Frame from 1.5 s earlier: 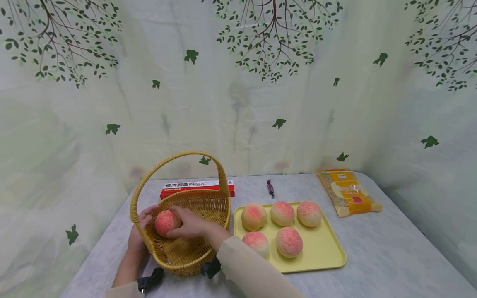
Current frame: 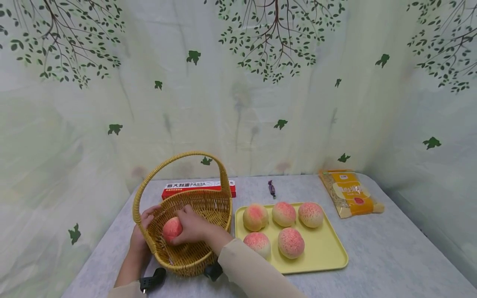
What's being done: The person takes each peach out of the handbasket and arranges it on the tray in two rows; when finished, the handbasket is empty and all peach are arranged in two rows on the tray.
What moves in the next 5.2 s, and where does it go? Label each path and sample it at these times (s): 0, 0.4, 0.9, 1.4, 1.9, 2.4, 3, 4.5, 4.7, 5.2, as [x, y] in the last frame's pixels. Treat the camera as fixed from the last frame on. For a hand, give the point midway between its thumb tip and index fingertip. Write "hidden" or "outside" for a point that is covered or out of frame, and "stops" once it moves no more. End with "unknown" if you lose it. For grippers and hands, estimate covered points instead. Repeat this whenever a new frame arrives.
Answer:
pink-red peach: [174, 230] [175, 233] [178, 231] [182, 227] [186, 228] [195, 231] [212, 228] [268, 214] [275, 214] [290, 215]
right hand: [165, 228] [166, 234] [167, 232] [170, 228] [171, 229] [177, 230] [194, 227] [255, 210] [262, 210] [277, 210]

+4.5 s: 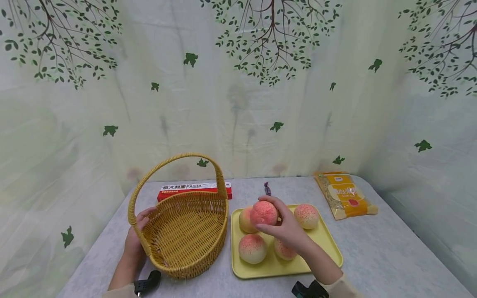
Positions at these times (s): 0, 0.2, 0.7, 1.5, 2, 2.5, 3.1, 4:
pink-red peach: [264, 215] [271, 215] [286, 217] [307, 220] [312, 225] [316, 232] [315, 239] [318, 240]
right hand: [251, 211] [258, 211] [273, 212] [294, 214] [297, 218] [302, 226] [299, 233] [304, 231]

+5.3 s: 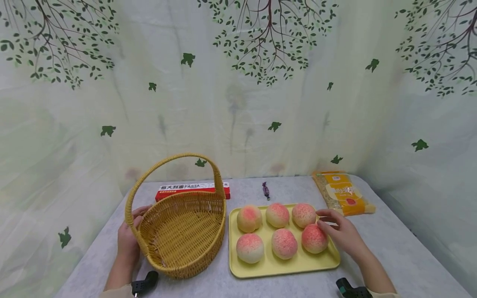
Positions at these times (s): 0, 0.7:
left hand: [139, 209] [118, 193]
right hand: [309, 215] [296, 189]

